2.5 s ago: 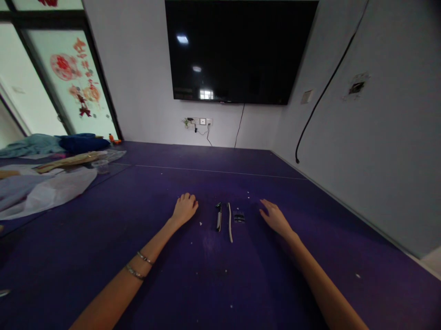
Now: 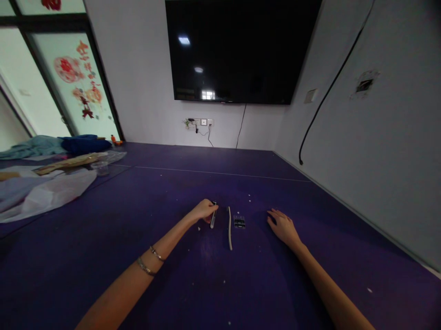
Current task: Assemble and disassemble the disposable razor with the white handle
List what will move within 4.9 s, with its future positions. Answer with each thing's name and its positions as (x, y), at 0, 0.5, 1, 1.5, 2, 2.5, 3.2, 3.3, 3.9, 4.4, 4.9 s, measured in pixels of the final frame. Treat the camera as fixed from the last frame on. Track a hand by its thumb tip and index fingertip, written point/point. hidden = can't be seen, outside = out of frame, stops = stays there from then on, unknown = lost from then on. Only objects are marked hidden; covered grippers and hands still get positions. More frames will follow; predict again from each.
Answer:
black and silver razor handle: (213, 217) (194, 207) (195, 211) (196, 214) (202, 212) (218, 219) (211, 214) (206, 209) (205, 207) (212, 212) (225, 210)
slim white handle: (229, 228) (229, 228) (229, 228) (229, 228) (229, 228) (229, 228) (229, 228) (229, 228) (229, 228) (230, 227) (254, 196)
dark razor blade cartridge: (215, 204) (203, 201) (204, 203) (205, 205) (209, 197) (222, 208) hidden hidden hidden hidden hidden
left hand: (218, 207)/(215, 215) (200, 200)/(203, 205) unknown
right hand: (269, 218)/(267, 212) (269, 218)/(268, 213) (269, 218)/(267, 212) (269, 218)/(268, 212) (264, 210)/(260, 205) (225, 208)/(220, 205) (219, 207)/(216, 204) (213, 210)/(210, 206) (223, 211)/(222, 210) (229, 229)/(232, 232) (264, 206)/(257, 204)

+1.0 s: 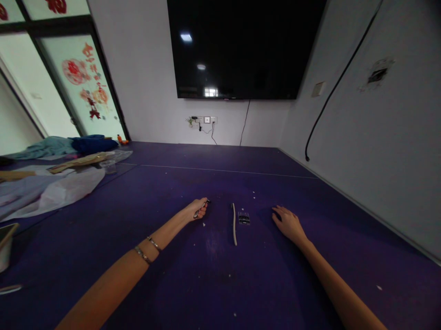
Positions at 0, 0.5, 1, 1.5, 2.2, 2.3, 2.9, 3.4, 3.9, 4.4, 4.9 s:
black and silver razor handle: (199, 207) (200, 211) (207, 208) (223, 215) (215, 210) (210, 205) (210, 203) (216, 208) (229, 206) (235, 210) (236, 213)
slim white handle: (234, 225) (234, 225) (234, 225) (234, 225) (234, 225) (234, 225) (234, 225) (234, 222) (258, 191) (262, 204) (264, 202)
dark razor blade cartridge: (208, 199) (209, 201) (213, 194) (227, 204) hidden hidden hidden hidden hidden hidden hidden
right hand: (274, 215)/(272, 209) (274, 215)/(272, 209) (269, 206)/(265, 202) (229, 204)/(224, 201) (223, 204)/(220, 200) (217, 207)/(215, 203) (227, 207)/(226, 206) (233, 225)/(237, 229) (269, 202)/(262, 200) (273, 210)/(266, 208) (274, 209)/(268, 208)

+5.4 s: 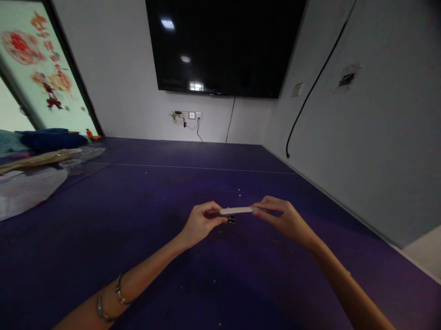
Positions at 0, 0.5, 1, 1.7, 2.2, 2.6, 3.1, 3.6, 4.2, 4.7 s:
black and silver razor handle: (216, 214) (216, 215) (213, 215) (214, 216) (207, 217) (209, 219) (214, 218) (212, 221) stops
slim white handle: (240, 210) (242, 209) (237, 214) (238, 210) (234, 217) (236, 216) (241, 212) (240, 220) (239, 221) (236, 219)
right hand: (255, 211)/(249, 208) (256, 211)/(250, 209) (252, 214)/(246, 210) (251, 213)/(245, 210) (249, 216)/(243, 213) (250, 215)/(244, 212) (252, 216)/(246, 214) (252, 219)/(245, 215) stops

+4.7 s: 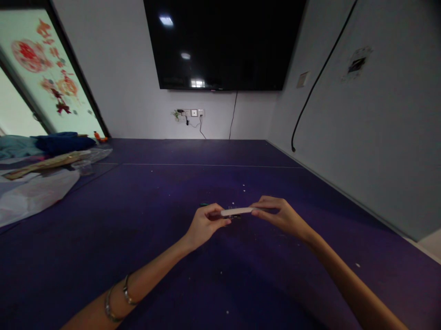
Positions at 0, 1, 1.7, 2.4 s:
black and silver razor handle: (216, 216) (218, 215) (214, 207) (216, 204)
slim white handle: (240, 211) (246, 211) (249, 192) (235, 227)
left hand: (232, 222)/(227, 219) (231, 222)/(226, 218) (221, 206)/(220, 207) (220, 205)/(222, 206)
right hand: (253, 212)/(247, 210) (258, 212)/(252, 210) (252, 200)/(250, 207) (240, 231)/(233, 219)

